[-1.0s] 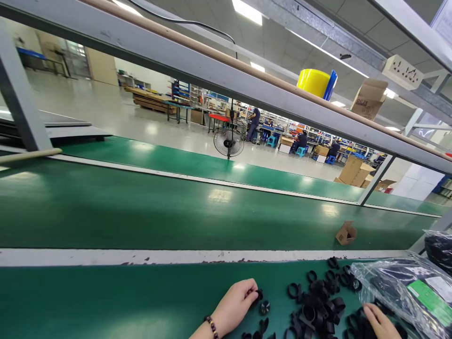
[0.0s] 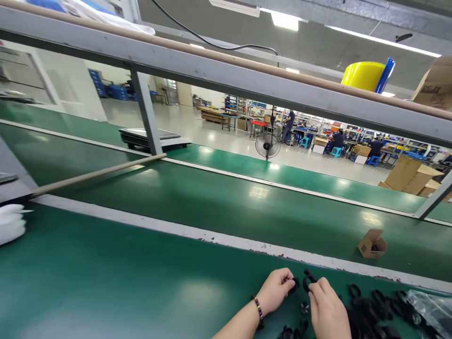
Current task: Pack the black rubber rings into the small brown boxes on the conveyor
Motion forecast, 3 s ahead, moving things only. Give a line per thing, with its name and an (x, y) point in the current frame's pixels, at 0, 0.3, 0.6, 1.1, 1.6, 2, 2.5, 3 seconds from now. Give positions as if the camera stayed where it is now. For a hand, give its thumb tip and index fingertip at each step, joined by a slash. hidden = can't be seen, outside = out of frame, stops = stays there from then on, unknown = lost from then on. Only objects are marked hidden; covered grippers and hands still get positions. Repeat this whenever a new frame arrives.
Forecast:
black rubber ring: (295, 284) (294, 282) (295, 283) (295, 282) (293, 281) (293, 283) (290, 282) (290, 227)
black rubber ring: (309, 281) (312, 282) (335, 281) (322, 272) (309, 277) (314, 231) (296, 230) hidden
left hand: (292, 282)/(291, 285) (293, 279)/(290, 284) (294, 282)/(293, 286) (295, 281)/(293, 285) (295, 280)/(291, 284) (293, 281)/(289, 285) (290, 277)/(286, 283) (288, 224)/(290, 224)
right hand: (313, 292)/(309, 294) (319, 289)/(315, 292) (341, 291)/(337, 289) (328, 286)/(325, 284) (317, 284)/(314, 288) (321, 235)/(315, 236) (302, 241)/(295, 233) (332, 268)/(323, 258)

